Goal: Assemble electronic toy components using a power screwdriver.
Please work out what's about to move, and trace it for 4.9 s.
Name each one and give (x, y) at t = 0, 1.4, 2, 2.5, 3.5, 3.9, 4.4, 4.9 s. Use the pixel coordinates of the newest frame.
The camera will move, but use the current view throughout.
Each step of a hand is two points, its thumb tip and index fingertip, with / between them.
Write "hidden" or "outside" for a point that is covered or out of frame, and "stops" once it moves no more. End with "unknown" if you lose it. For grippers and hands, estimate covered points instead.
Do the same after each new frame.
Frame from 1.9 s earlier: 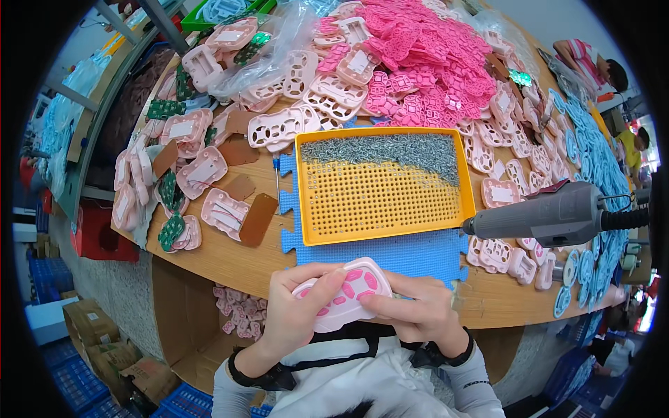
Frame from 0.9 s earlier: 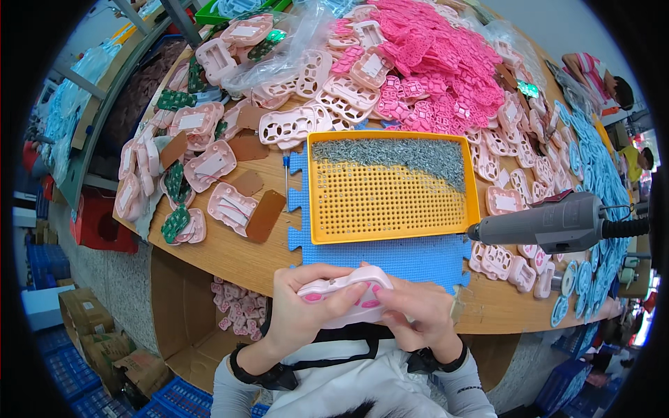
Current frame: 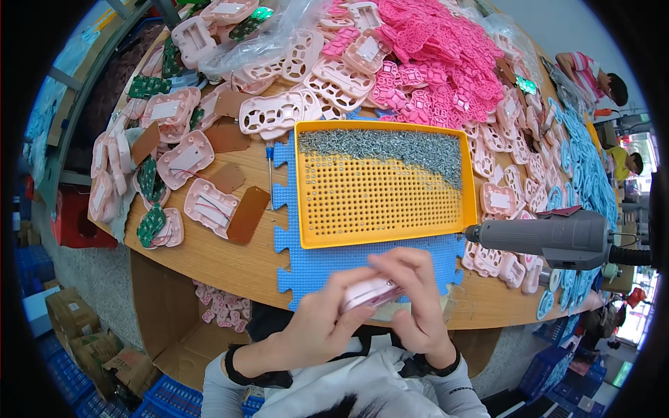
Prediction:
pink toy game controller: (370, 294) (387, 325) (369, 305) (367, 310) (357, 307) (391, 285) (363, 273) (371, 273)
gray power screwdriver: (544, 236) (544, 236) (544, 236) (544, 236) (544, 236) (544, 236) (548, 253) (498, 172)
left hand: (371, 307)/(374, 268) (374, 348)/(387, 312) (367, 315)/(371, 274) (359, 322)/(365, 283) (351, 315)/(355, 276) (369, 314)/(384, 299) (380, 305)/(403, 285) (387, 296)/(408, 276)
right hand: (383, 299)/(382, 259) (372, 362)/(370, 308) (379, 301)/(367, 268) (365, 314)/(360, 279) (372, 313)/(356, 271) (477, 313)/(454, 263) (555, 253)/(548, 209) (561, 246)/(503, 131)

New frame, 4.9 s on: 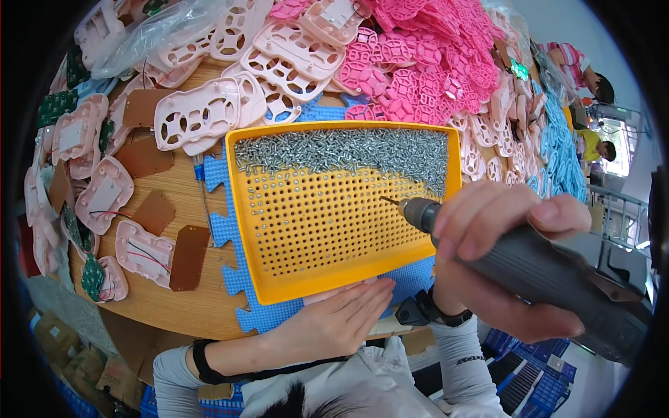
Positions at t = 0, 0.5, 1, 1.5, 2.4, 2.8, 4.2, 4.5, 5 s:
gray power screwdriver: (533, 272) (509, 233) (510, 306) (459, 355) (435, 344) (514, 306) (415, 385) (385, 385) (359, 378)
left hand: (359, 316)/(381, 293) (365, 319)/(383, 296) (364, 321)/(382, 297) (363, 325)/(366, 316) (357, 326)/(373, 308) (362, 322)/(377, 305) (362, 334)/(374, 307) (366, 330)/(383, 301) (366, 325)/(387, 293)
right hand: (564, 360)/(553, 208) (568, 323)/(527, 173) (560, 404)/(584, 288) (455, 394)/(479, 348) (427, 382)/(435, 369) (539, 389)/(551, 305) outside/(443, 417) (377, 416)/(401, 401) outside/(369, 409)

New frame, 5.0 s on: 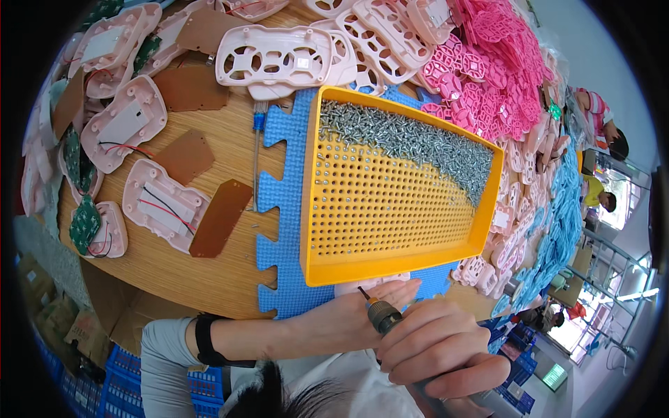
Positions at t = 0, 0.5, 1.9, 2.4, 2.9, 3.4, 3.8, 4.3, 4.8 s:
pink toy game controller: (371, 283) (375, 284) (419, 284) (406, 287) (404, 286) (406, 285) (419, 312) stops
gray power screwdriver: (431, 368) (455, 372) (562, 298) (568, 262) (570, 266) (570, 261) (549, 345) (567, 351) (592, 324)
left hand: (381, 317)/(406, 288) (382, 322)/(403, 301) (380, 318)/(405, 307) (373, 305)/(394, 292) (373, 306)/(393, 292) (372, 307)/(391, 294) (380, 311)/(408, 296) (409, 281)/(431, 267) (419, 241)/(445, 206)
right hand: outside/(449, 396) outside/(476, 415) (576, 365)/(598, 274) (571, 306)/(572, 213) (578, 292)/(564, 202) (582, 286)/(566, 202) (559, 406)/(588, 334) (586, 396)/(600, 342) (615, 370)/(627, 312)

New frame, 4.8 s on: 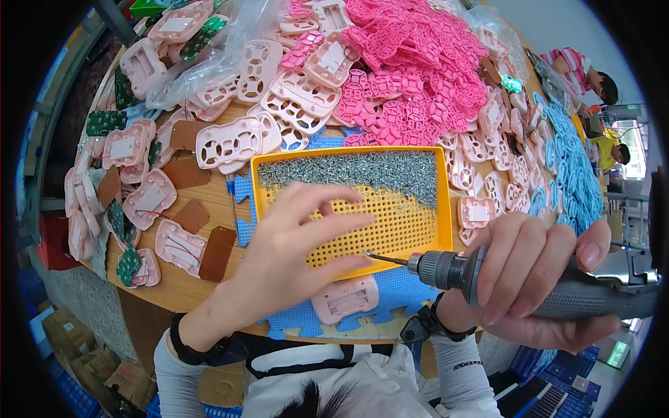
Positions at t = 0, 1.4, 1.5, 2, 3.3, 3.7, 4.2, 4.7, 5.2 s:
gray power screwdriver: (538, 284) (486, 385) (477, 385) (455, 375) (552, 350) (584, 336) (581, 275) (562, 245) (552, 243)
left hand: (348, 247)/(356, 214) (378, 344)/(389, 322) (364, 335)/(377, 307) (351, 318)/(366, 290) (291, 356)/(294, 333) unknown
right hand: (614, 338)/(592, 251) outside/(501, 386) outside/(476, 367) (446, 408)/(449, 345) (518, 265)/(497, 228) (543, 266)/(525, 219) (530, 256)/(513, 203) (520, 248)/(496, 193) (513, 248)/(491, 189)

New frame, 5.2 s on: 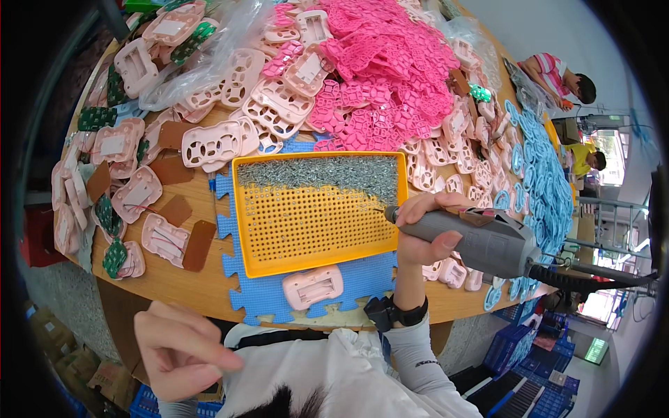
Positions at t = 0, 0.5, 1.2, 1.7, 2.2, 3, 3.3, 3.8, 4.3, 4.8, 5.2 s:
pink toy game controller: (313, 286) (313, 286) (315, 287) (315, 285) (317, 286) (302, 283) (305, 309) (321, 331) (307, 301) (298, 280) hidden
gray power screwdriver: (468, 234) (465, 246) (341, 390) (307, 393) (302, 399) (470, 296) (479, 294) stops
left hand: (216, 369)/(231, 355) (287, 311)/(296, 283) (300, 308)/(307, 278) (305, 308)/(309, 279) (305, 308)/(312, 282) (287, 293)/(281, 268) (279, 309)/(286, 288) (291, 337)/(293, 307) (292, 311)/(291, 288) (292, 294)/(294, 281) (279, 272)/(279, 259)
right hand: (460, 243)/(444, 193) (456, 245)/(441, 187) (367, 414)/(337, 359) (327, 406)/(311, 370) (334, 407)/(303, 359) (434, 254)/(445, 232) (426, 287)/(454, 268) (346, 328)/(340, 300) (323, 307)/(322, 269) (315, 267)/(311, 251) (298, 278)/(296, 260)

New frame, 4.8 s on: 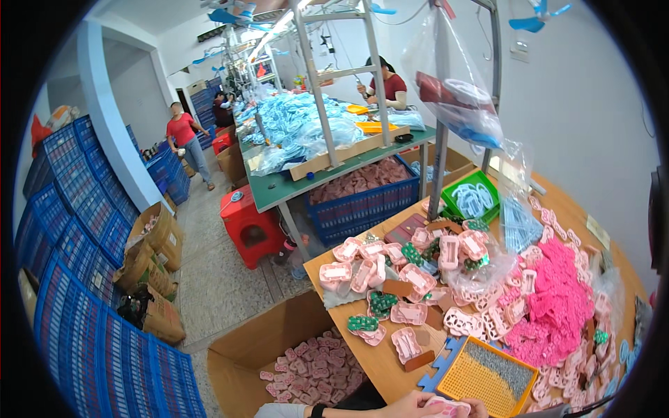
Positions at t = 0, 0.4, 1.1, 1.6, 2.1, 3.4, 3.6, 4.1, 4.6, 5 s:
pink toy game controller: (447, 409) hidden hidden hidden hidden (358, 370) (335, 360) (323, 351) (309, 355) (230, 342)
left hand: (443, 410)/(444, 408) (435, 403)/(436, 399) (429, 416)/(436, 409) outside/(433, 411) (420, 414)/(425, 410) (334, 370)/(355, 355) (320, 362)/(337, 344) (293, 342)/(321, 335) (291, 355)/(291, 332) (229, 350)/(197, 322)
right hand: (458, 409)/(461, 402) (449, 407)/(453, 399) outside/(456, 403) (445, 414)/(449, 402) (444, 411)/(442, 402) (371, 375)/(375, 341) (345, 366)/(348, 332) (334, 348)/(334, 323) (325, 355)/(334, 319) (259, 397)/(255, 345)

